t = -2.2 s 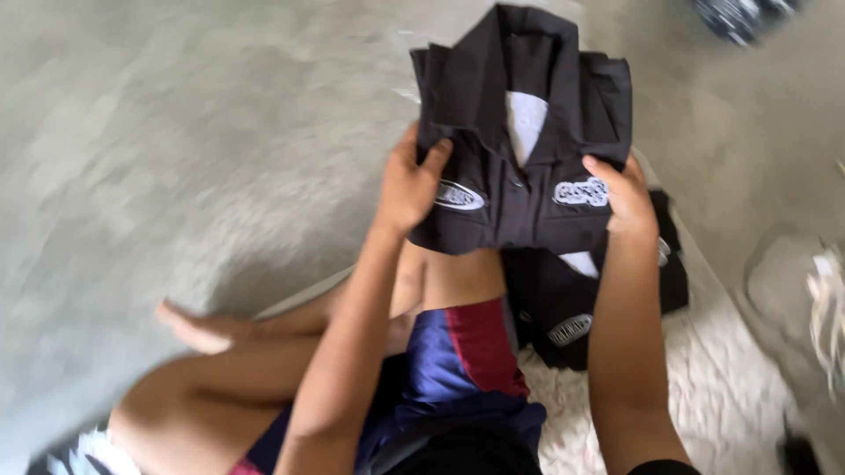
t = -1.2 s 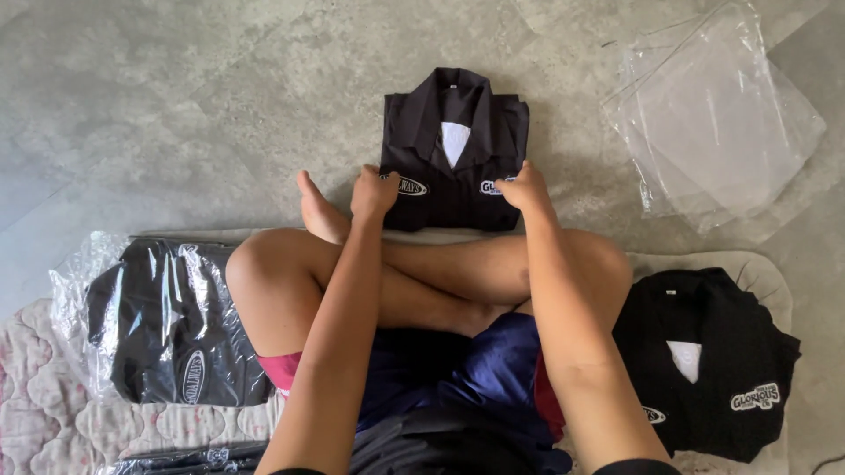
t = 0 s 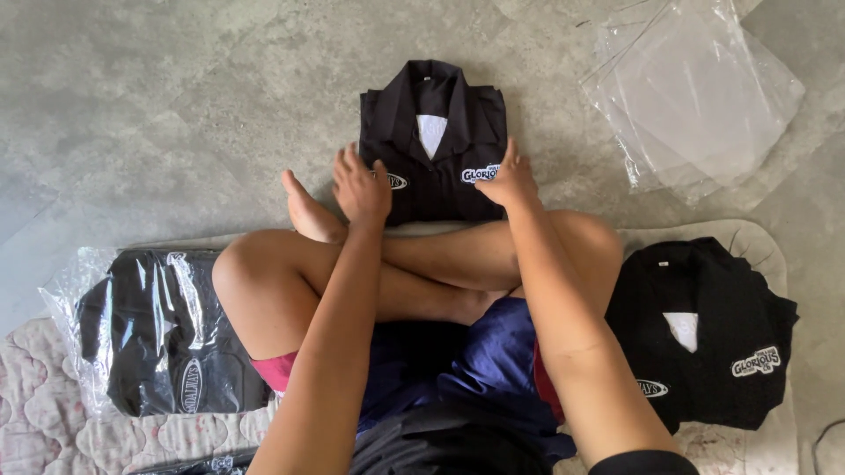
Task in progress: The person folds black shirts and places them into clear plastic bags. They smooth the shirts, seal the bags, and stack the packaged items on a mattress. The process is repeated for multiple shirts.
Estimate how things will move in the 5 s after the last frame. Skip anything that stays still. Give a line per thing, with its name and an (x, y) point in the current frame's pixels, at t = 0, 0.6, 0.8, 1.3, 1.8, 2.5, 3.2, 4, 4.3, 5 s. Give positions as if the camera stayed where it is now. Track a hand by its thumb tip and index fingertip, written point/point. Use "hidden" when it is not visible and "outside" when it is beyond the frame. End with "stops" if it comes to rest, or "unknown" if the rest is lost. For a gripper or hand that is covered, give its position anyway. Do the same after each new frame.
folded black collared shirt: (433, 148) (436, 140) (432, 138) (434, 128) (438, 122) (440, 120) (437, 142) (429, 147) stops
clear plastic bag: (692, 95) (692, 95) (692, 95) (692, 95) (692, 95) (682, 80) (509, 41) (434, 143) (420, 153) (392, 90)
left hand: (378, 165)/(351, 144) (445, 187)/(431, 155) (445, 168)/(427, 149) (455, 161)/(442, 125) (450, 159)/(438, 126) (453, 159)/(438, 126) (447, 170)/(437, 147) (340, 137)/(327, 122) (331, 145)/(332, 145) (330, 137)/(329, 139)
right hand: (477, 184)/(514, 141) (451, 188)/(466, 147) (450, 187)/(465, 146) (455, 190)/(464, 149) (486, 83)/(490, 85) (634, 82)/(628, 107) (427, 125)/(431, 127) (403, 239)/(408, 235) (469, 155)/(492, 165) (451, 174)/(460, 182)

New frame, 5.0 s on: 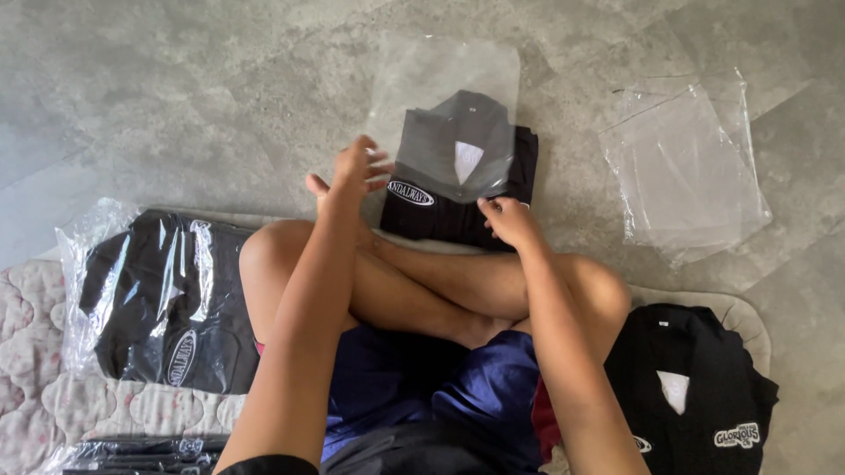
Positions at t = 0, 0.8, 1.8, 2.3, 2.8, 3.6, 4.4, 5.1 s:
folded black collared shirt: (462, 174) (462, 174) (508, 158) (499, 150) (507, 170) (508, 181) (508, 185) (505, 211)
clear plastic bag: (442, 116) (450, 120) (365, 105) (355, 106) (356, 112) stops
left hand: (374, 147)/(370, 149) (423, 177)/(414, 149) (401, 178)/(378, 162) (407, 187)/(386, 166) (408, 192)/(387, 174) (459, 204)/(437, 200) (466, 187)/(448, 197) (456, 185)/(446, 193)
right hand: (480, 203)/(486, 213) (501, 184)/(500, 180) (536, 173)/(548, 186) (488, 196)/(493, 170) (464, 219)/(499, 197) (501, 150)/(509, 127) (498, 153)/(511, 146) (497, 197)/(498, 181)

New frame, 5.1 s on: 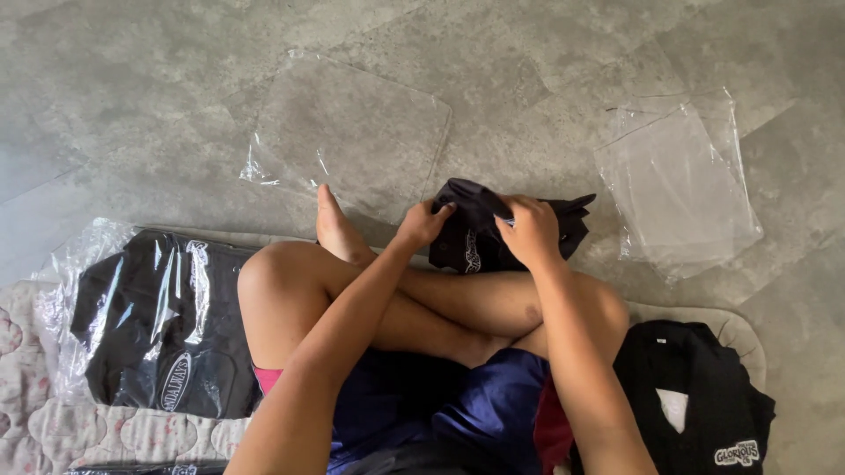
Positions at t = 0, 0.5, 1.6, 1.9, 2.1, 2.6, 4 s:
folded black collared shirt: (502, 230) (509, 221) (513, 217) (506, 214) (501, 218) (492, 199) (464, 179)
clear plastic bag: (350, 132) (350, 132) (361, 130) (371, 137) (378, 139) (393, 129) (420, 126)
left hand: (453, 203)/(443, 211) (433, 189)/(440, 206) (414, 185)/(408, 187) (424, 190)/(421, 188) (431, 190)/(427, 184) (443, 185)/(440, 183) (456, 218)/(451, 213)
right hand: (494, 216)/(495, 201) (451, 256)/(479, 189) (485, 223)/(492, 182) (485, 219)/(491, 180) (473, 224)/(469, 184) (472, 187)/(472, 148) (441, 231)/(440, 206)

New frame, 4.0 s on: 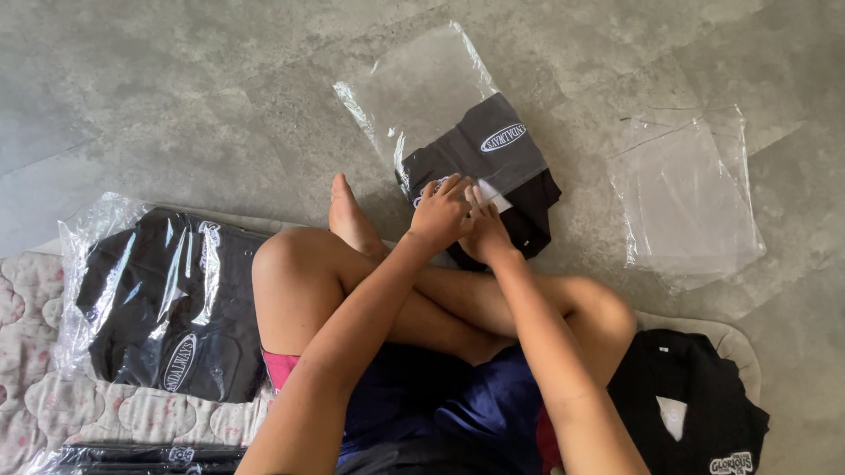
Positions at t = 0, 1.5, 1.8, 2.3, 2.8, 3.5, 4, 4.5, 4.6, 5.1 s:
folded black collared shirt: (482, 178) (433, 169) (430, 166) (430, 165) (461, 174) (480, 169) (456, 152) (457, 161) (461, 167) (480, 161)
clear plastic bag: (442, 121) (429, 111) (429, 106) (440, 112) (449, 116) (472, 128) (448, 120) (455, 140) (459, 137) (478, 145)
left hand: (471, 216)/(467, 210) (478, 186)/(475, 153) (483, 187)/(473, 153) (483, 197)/(480, 200) (410, 170)/(403, 182) (452, 174)/(441, 192) (501, 209)/(493, 164) (500, 216)/(494, 204) (463, 178)/(450, 152) (448, 179)/(433, 202)
right hand: (455, 228)/(455, 203) (451, 201)/(470, 189) (449, 210)/(467, 199) (454, 213)/(470, 205) (503, 198)/(490, 192) (506, 199)/(499, 192) (464, 201)/(482, 191) (473, 198)/(480, 201) (477, 199)/(482, 204) (501, 193)/(494, 190)

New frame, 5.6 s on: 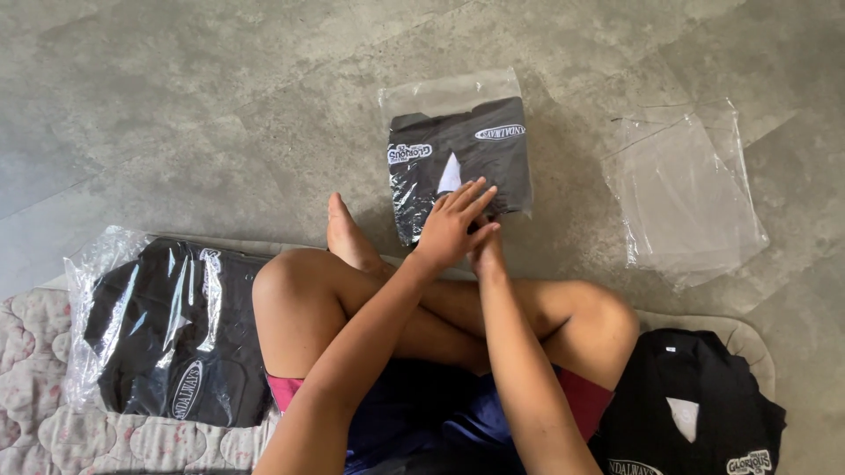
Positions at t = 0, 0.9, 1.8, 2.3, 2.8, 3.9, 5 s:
folded black collared shirt: (458, 166) (468, 177) (469, 173) (464, 177) (527, 127) (485, 162) (480, 180)
clear plastic bag: (456, 153) (466, 171) (470, 177) (464, 184) (526, 135) (485, 170) (480, 186)
left hand: (497, 227)/(495, 190) (418, 184)/(393, 189) (500, 256)/(510, 219) (506, 264)/(507, 246) (403, 184)/(416, 182) (433, 215)/(416, 216) (412, 220)/(404, 222)
right hand: (493, 201)/(482, 204) (490, 205)/(480, 206) (491, 198)/(493, 208) (490, 199)/(504, 220) (507, 195)/(506, 185) (526, 226)/(525, 230) (527, 241)/(529, 253)

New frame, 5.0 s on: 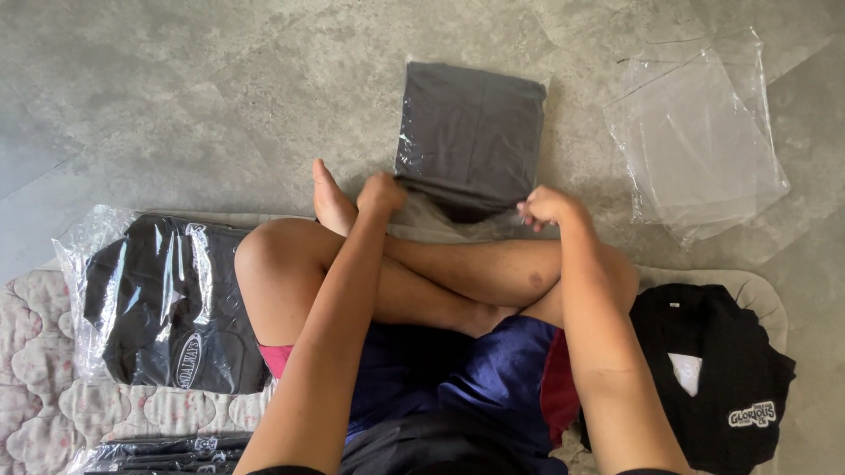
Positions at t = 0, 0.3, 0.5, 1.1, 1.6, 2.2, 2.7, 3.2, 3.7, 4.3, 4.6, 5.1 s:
folded black collared shirt: (470, 139) (466, 105) (470, 110) (468, 109) (467, 109) (467, 108) (469, 109) (467, 115) stops
clear plastic bag: (470, 145) (466, 112) (470, 120) (467, 115) (467, 114) (467, 114) (469, 112) (467, 118) stops
left hand: (399, 185)/(392, 189) (396, 165)/(389, 157) (405, 180)/(401, 147) (457, 215)/(463, 205) (447, 220)/(458, 195) (444, 201)/(448, 190) (438, 192)/(438, 189) (441, 188)/(434, 186) (418, 196)/(415, 195) (405, 184)/(407, 189) (406, 181)/(404, 186) (410, 174)/(404, 178)
right hand: (522, 202)/(524, 215) (529, 167)/(535, 185) (527, 178)/(536, 191) (484, 217)/(478, 203) (483, 211)/(482, 209) (480, 189)/(484, 183) (484, 182)/(490, 180) (486, 186)/(490, 188) (487, 186)/(491, 187) (509, 199)/(509, 199) (520, 200)/(519, 199) (531, 211)/(528, 207)

